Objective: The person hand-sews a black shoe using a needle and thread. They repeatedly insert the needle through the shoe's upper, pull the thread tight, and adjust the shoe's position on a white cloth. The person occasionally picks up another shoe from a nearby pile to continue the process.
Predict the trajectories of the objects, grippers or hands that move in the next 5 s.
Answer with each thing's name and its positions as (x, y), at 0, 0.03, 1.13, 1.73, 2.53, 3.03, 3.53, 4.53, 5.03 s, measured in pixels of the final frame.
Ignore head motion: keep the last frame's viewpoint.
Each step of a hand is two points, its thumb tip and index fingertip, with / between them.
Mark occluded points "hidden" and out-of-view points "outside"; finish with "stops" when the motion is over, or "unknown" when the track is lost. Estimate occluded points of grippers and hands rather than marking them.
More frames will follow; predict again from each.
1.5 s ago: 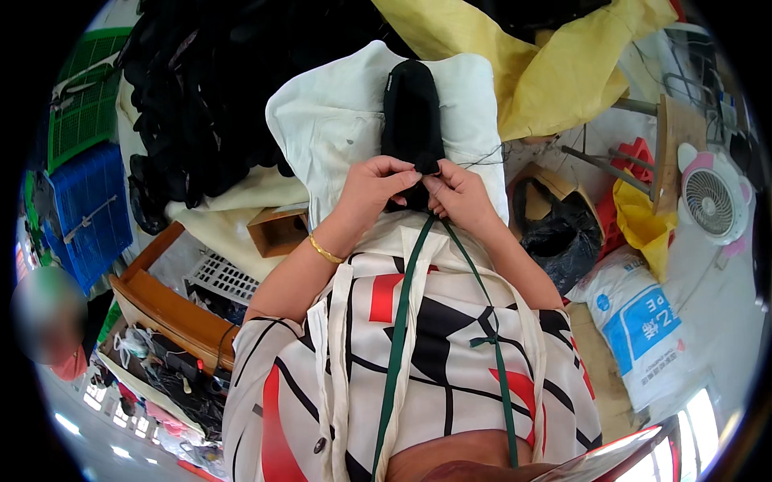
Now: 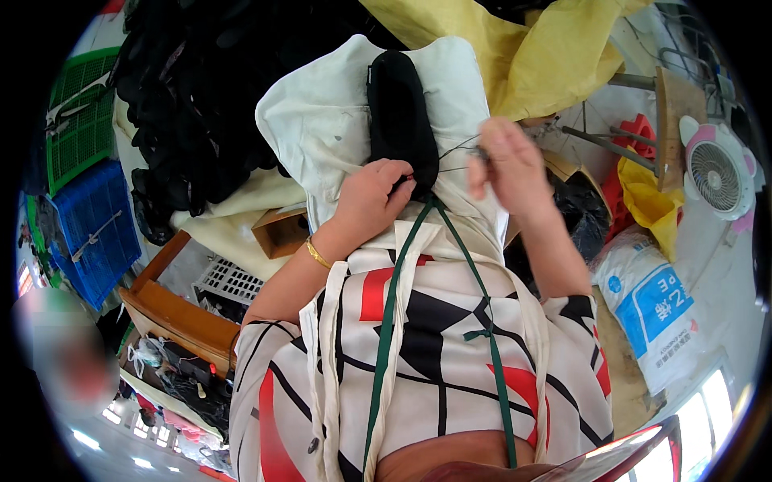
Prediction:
black cloth shoe: (402, 120) (402, 120) (398, 130) (398, 130) (394, 131) (398, 128) (395, 140) stops
needle with black thread: (470, 153) (488, 154) (407, 172) (408, 182) (375, 180) (374, 184) (546, 79) (391, 195) (388, 194)
left hand: (411, 184)/(409, 174) (410, 185)/(408, 174) (392, 201)/(393, 194) (394, 201)/(393, 194) (385, 200)/(385, 194) (383, 210)/(389, 198) (386, 202)/(386, 195) (383, 199)/(376, 192) (384, 197)/(377, 193)
right hand: (492, 130)/(480, 138) (512, 126)/(498, 135) (421, 179)/(417, 173) (424, 186)/(415, 179) (389, 180)/(390, 170) (379, 182)/(382, 177) (589, 71)/(587, 75) (409, 201)/(407, 197) (399, 200)/(403, 192)

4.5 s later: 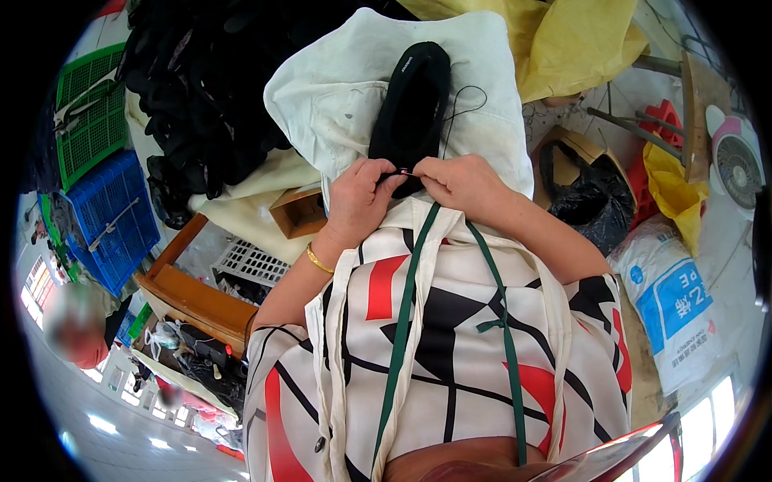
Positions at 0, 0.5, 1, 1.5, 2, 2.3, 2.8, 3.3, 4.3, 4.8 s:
black cloth shoe: hidden hidden hidden hidden hidden hidden hidden hidden (330, 116) (365, 128)
needle with black thread: (408, 174) (405, 172) (402, 169) (398, 161) (413, 119) (640, 40) (402, 150) (410, 113) (474, 105) (394, 83)
left hand: (399, 178)/(392, 170) (401, 176)/(393, 171) (396, 181)/(393, 170) (400, 184)/(401, 172) (401, 183)/(402, 171) (398, 184)/(401, 172) (394, 182)/(398, 171) (396, 172)/(395, 166) (276, 99)/(290, 82) (336, 105)/(318, 111)
right hand: (427, 180)/(425, 176) (416, 179)/(421, 170) (410, 170)/(417, 164) (411, 155)/(413, 153) (407, 99)/(406, 116) unknown

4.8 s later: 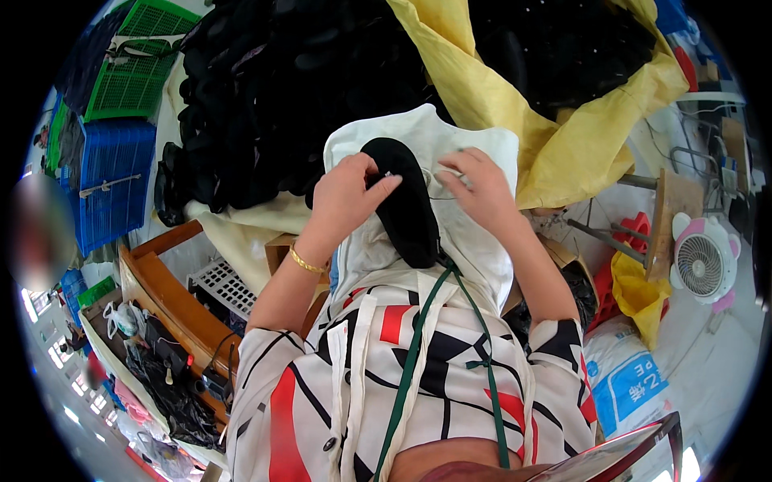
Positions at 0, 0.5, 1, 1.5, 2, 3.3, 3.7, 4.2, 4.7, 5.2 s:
needle with black thread: (440, 175) (410, 161) (425, 159) (435, 146) (445, 178) (396, 182) stops
left hand: (390, 176)/(371, 175) (388, 192)/(381, 184) (385, 179)/(375, 177) (385, 167)/(383, 176) (376, 172)/(374, 175) (376, 173)/(374, 174) (378, 170)/(374, 174) (377, 169)/(376, 175) (380, 167)/(377, 174) (383, 165)/(382, 173)
right hand: (443, 175)/(445, 163) (408, 189)/(405, 176) (409, 199)/(425, 195) (451, 124)/(440, 148) (468, 154)/(472, 178) (406, 190)/(407, 190) (405, 187)/(403, 185) (400, 187)/(404, 185) (404, 188)/(406, 184) (402, 179)/(406, 174)

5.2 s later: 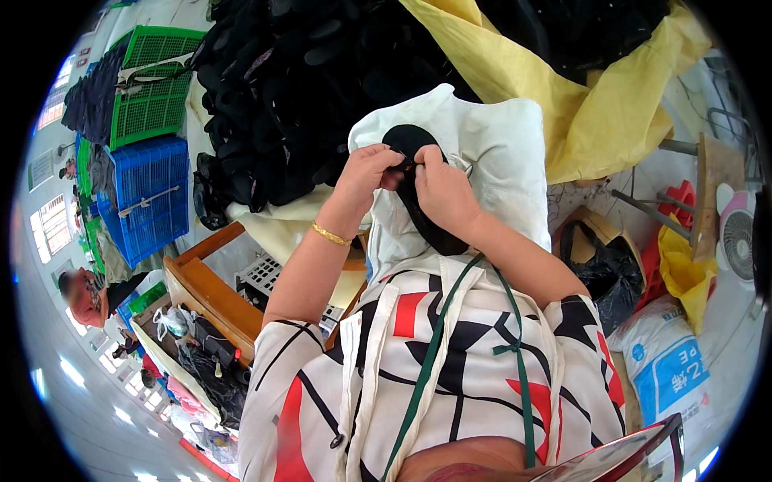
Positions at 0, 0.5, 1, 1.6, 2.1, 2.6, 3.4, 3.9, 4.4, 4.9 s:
black cloth shoe: (413, 196) (423, 202) (426, 196) (428, 189) (423, 187) (425, 188) (426, 189) (423, 195) (432, 240) (446, 240)
needle with black thread: (413, 164) hidden hidden (462, 144) (506, 119) (442, 118) (444, 142) (433, 140) (477, 202) (496, 225)
left hand: (398, 154)/(399, 162) (404, 157)/(406, 161) (397, 160)/(403, 160) (400, 157)/(400, 165) (379, 152)/(380, 173) (385, 147)/(391, 167) (401, 169)/(395, 169) (408, 161)/(410, 142) (445, 200)/(460, 183) (476, 204)/(463, 209)
right hand: (419, 166)/(422, 160) (403, 143)/(404, 146) (404, 152)/(409, 149) (468, 112)/(461, 120) (503, 130)/(496, 109) (447, 104)/(437, 119) (460, 123)/(460, 142) (451, 126)/(449, 147) (479, 193)/(476, 203) (495, 227)/(497, 225)

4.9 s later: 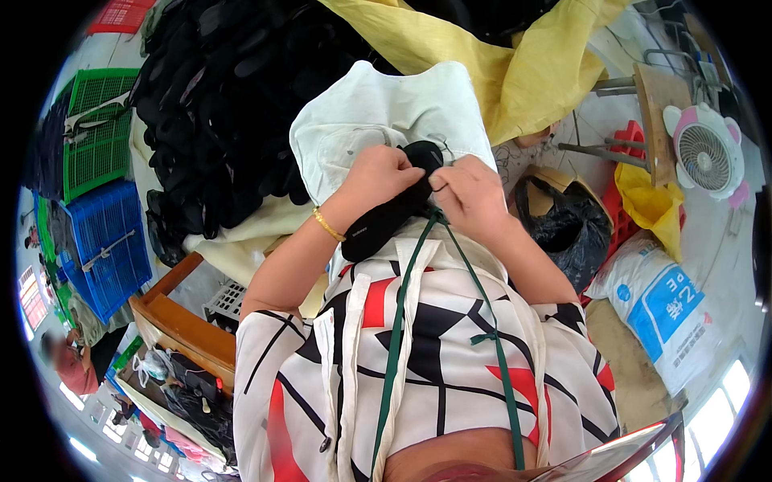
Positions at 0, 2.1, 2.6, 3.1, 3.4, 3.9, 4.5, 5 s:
needle with black thread: (439, 180) (550, 154) (506, 151) (413, 167) (409, 159) (399, 164) (554, 128) (588, 125)
left hand: (417, 170)/(406, 178) (405, 162)/(385, 163) (399, 153)/(397, 141) (412, 171)/(406, 179) (398, 159)/(395, 168) (400, 164)/(402, 166) (401, 170)/(400, 169) (407, 162)/(400, 164)
right hand: (438, 182)/(439, 179) (584, 153)/(581, 160) (519, 143)/(521, 133) (420, 192)/(424, 186) (423, 162)/(424, 160) (408, 167)/(406, 163) (586, 127)/(583, 135) (632, 121)/(628, 119)

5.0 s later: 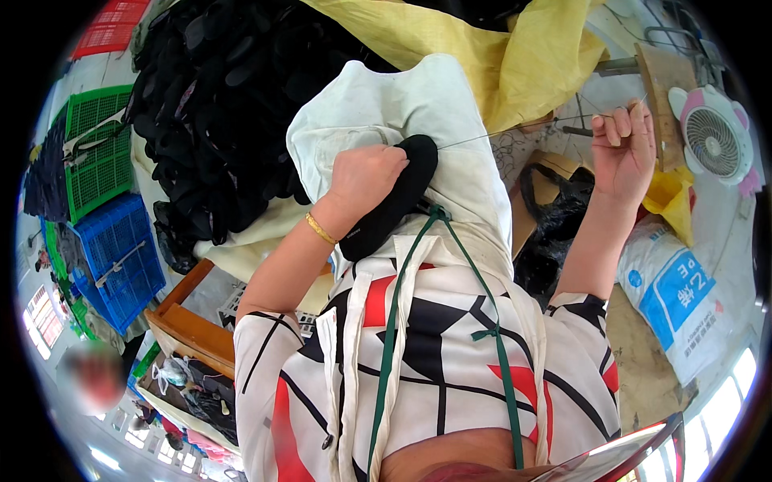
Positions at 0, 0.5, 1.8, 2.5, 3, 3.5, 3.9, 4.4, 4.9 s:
black cloth shoe: (396, 202) (394, 202) (395, 201) (394, 200) (397, 204) (404, 193) (365, 164) stops
needle with black thread: (589, 116) (592, 78) (450, 120) (448, 119) (453, 131) (477, 129) (429, 132) (419, 152) (415, 188)
small black thread snips: (426, 208) (426, 208) (424, 163) (414, 157) (431, 209) (431, 209) (431, 209) hidden hidden
left hand: (403, 163)/(396, 165) (403, 158)/(399, 158) (400, 152)/(401, 155) (399, 151)/(400, 155) (412, 168)/(409, 172) (405, 186)/(392, 181) (369, 197)/(374, 189) (389, 215)/(380, 203) (390, 209)/(378, 200)
right hand: (636, 110)/(631, 109) (630, 86)/(625, 84) (429, 174)/(440, 167) (418, 164)/(432, 163) (444, 174)/(449, 165) (490, 142)/(480, 140) (416, 158)/(415, 147) (399, 193)/(405, 187) (409, 199)/(416, 194)

